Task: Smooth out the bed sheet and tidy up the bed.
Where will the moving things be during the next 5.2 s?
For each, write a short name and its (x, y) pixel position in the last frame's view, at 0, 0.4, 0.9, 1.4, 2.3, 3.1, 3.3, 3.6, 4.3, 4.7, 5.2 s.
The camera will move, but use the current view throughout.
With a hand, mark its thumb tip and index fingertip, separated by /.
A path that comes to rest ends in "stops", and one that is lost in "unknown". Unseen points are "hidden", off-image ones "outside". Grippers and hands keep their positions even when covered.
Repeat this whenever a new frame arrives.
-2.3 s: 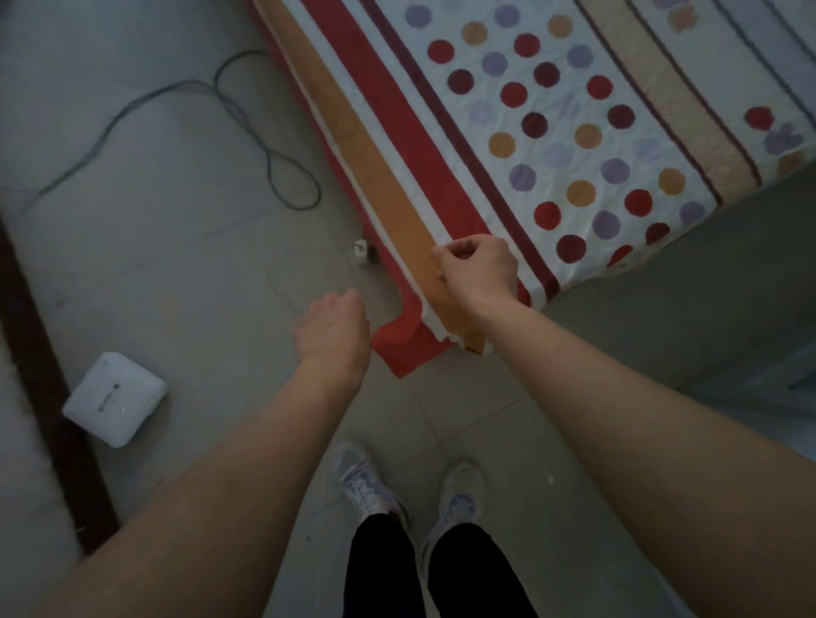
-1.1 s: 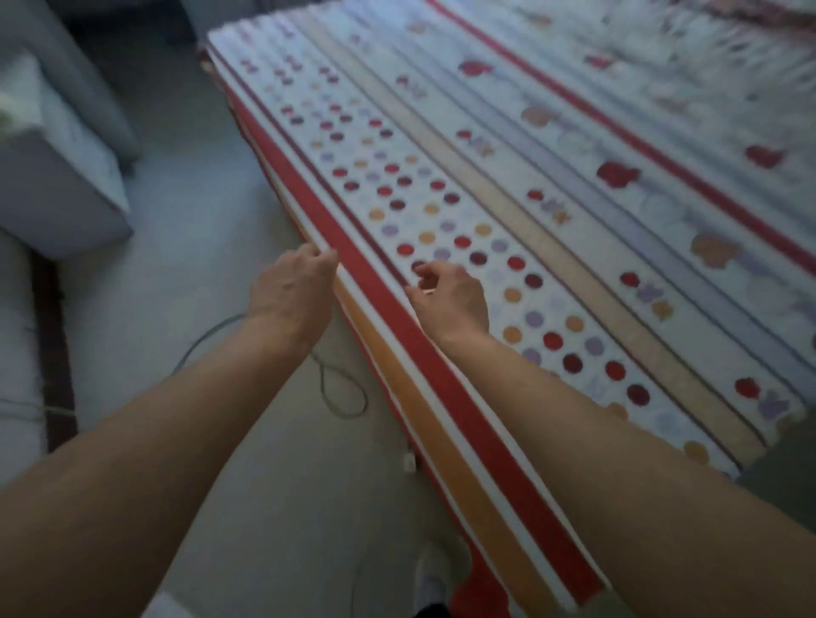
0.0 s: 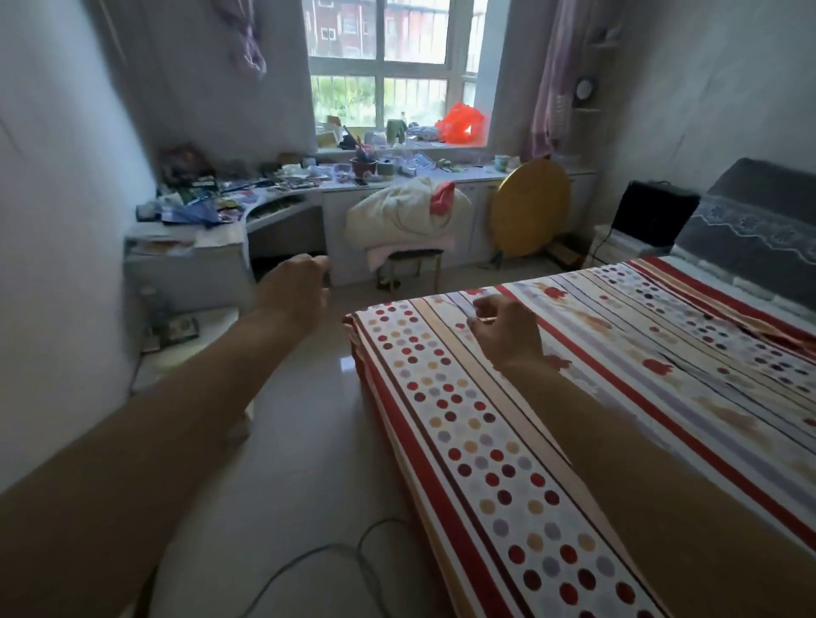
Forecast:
left hand: (325, 291)/(331, 267) (313, 225)/(322, 210) (342, 172)/(350, 161) (310, 155)/(318, 146) (344, 121)/(350, 114) (427, 122)/(435, 119) (445, 126)/(452, 124) (468, 123)/(477, 120) (530, 124)/(536, 124) (573, 141)/(580, 140) (609, 156)/(617, 156)
right hand: (467, 315)/(475, 296) (397, 249)/(405, 238) (400, 204)/(405, 197) (355, 182)/(359, 180) (369, 131)/(373, 128) (436, 131)/(442, 129) (451, 136)/(457, 134) (478, 136)/(483, 133) (543, 136)/(548, 134) (585, 147)/(591, 145) (623, 163)/(628, 164)

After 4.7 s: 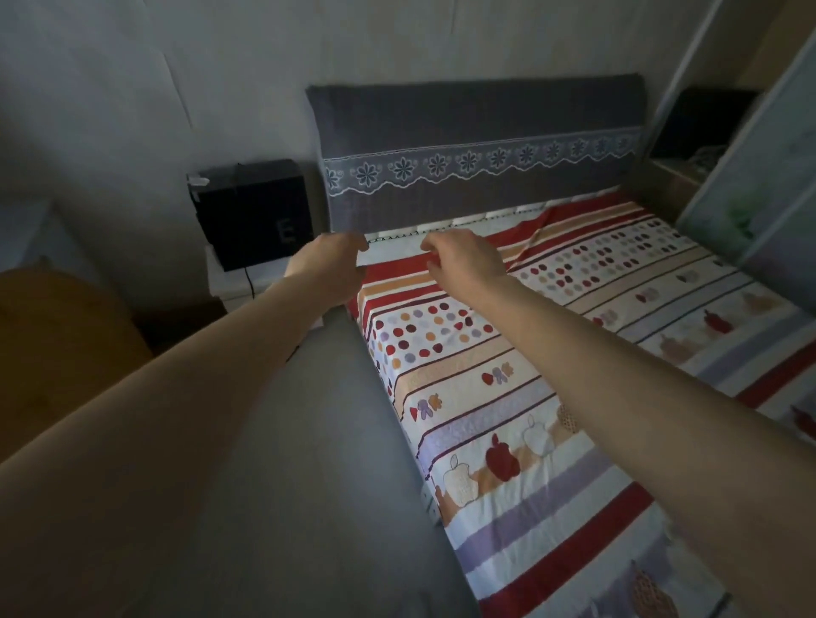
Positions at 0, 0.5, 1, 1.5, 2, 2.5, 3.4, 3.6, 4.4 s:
left hand: (366, 262)/(368, 245) (333, 212)/(335, 200) (328, 174)/(332, 170) (332, 163)/(340, 160) (335, 230)/(341, 230) (354, 266)/(356, 264) (336, 259)/(339, 260) (331, 254)/(334, 255) (357, 246)/(359, 245)
right hand: (432, 257)/(426, 241) (389, 212)/(385, 206) (361, 177)/(361, 173) (360, 175)/(359, 173) (360, 224)/(360, 226) (378, 260)/(375, 261) (365, 250)/(362, 252) (360, 246)/(358, 247) (380, 246)/(376, 245)

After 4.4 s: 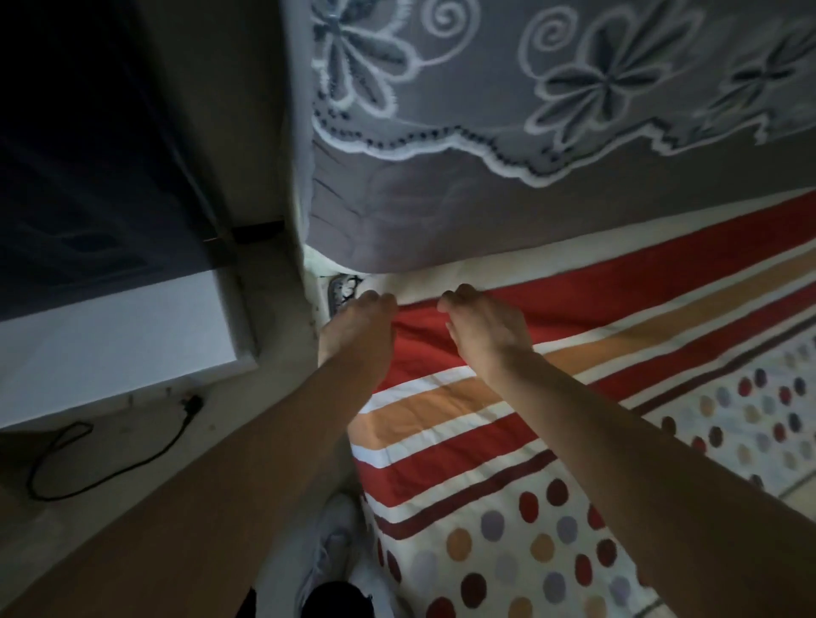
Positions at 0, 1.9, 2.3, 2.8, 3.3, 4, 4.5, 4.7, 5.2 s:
left hand: (388, 319)/(392, 306) (472, 284)/(464, 276) (429, 301)/(415, 294) (402, 295)/(407, 288) (421, 295)/(407, 289) (349, 314)/(340, 313) (319, 278)/(314, 277) (329, 292)/(322, 294) (461, 327)/(453, 326)
right hand: (462, 319)/(447, 305) (559, 254)/(562, 244) (587, 261)/(583, 246) (584, 260)/(578, 251) (555, 262)/(559, 246) (393, 295)/(398, 293) (381, 298)/(381, 293) (381, 281)/(388, 290) (503, 308)/(507, 284)

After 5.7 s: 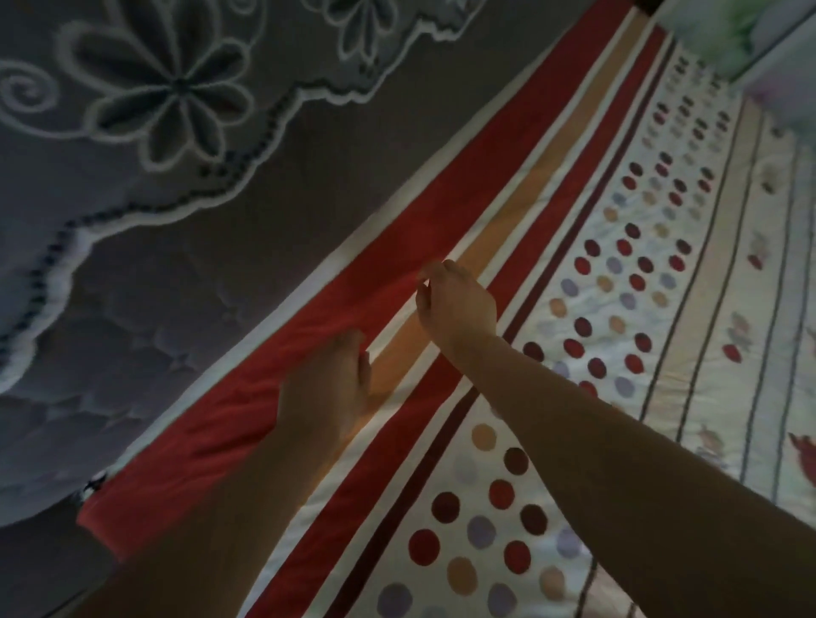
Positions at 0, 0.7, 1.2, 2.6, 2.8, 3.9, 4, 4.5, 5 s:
left hand: (366, 348)/(363, 345) (367, 260)/(351, 245) (355, 264)/(353, 268) (409, 296)/(395, 260) (408, 296)/(392, 260) (424, 255)/(418, 237) (421, 253)/(416, 238) (426, 255)/(417, 232) (427, 259)/(415, 232)
right hand: (425, 282)/(421, 273) (400, 232)/(382, 212) (388, 227)/(388, 223) (407, 232)/(432, 205) (404, 228)/(429, 202) (449, 181)/(448, 167) (452, 177)/(450, 168) (455, 186)/(450, 157) (439, 168)/(458, 149)

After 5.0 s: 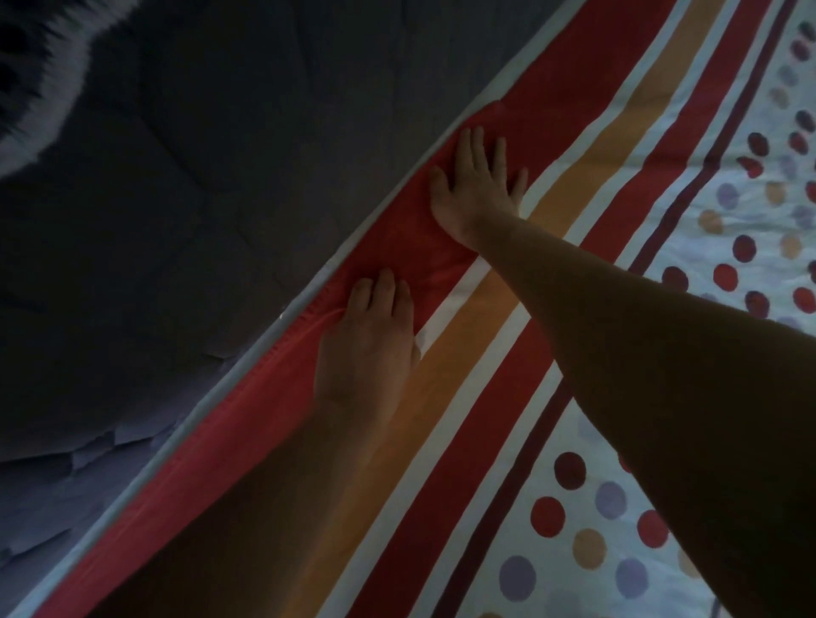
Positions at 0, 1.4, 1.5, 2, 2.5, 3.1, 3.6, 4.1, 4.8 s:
left hand: (406, 334)/(390, 284) (184, 544)/(146, 483) (133, 608)/(89, 544) outside outside outside unknown
right hand: (433, 165)/(467, 127) (255, 413)/(249, 403) (201, 466)/(196, 454) outside outside outside unknown

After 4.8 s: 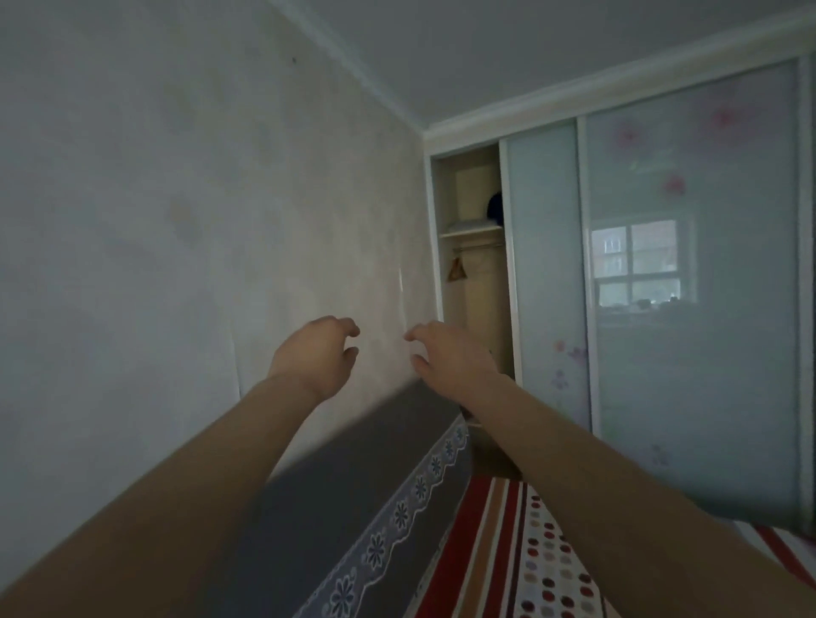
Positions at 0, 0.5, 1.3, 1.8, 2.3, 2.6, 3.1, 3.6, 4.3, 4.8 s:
striped and dotted bed sheet: (535, 554) (535, 554) (535, 554) (535, 554) outside outside outside outside outside outside
left hand: (352, 342)/(354, 326) (361, 342)/(363, 329) (368, 524)/(368, 533) outside outside outside outside outside stops
right hand: (414, 350)/(405, 330) (393, 341)/(387, 325) (396, 487)/(398, 492) outside outside outside outside outside outside outside

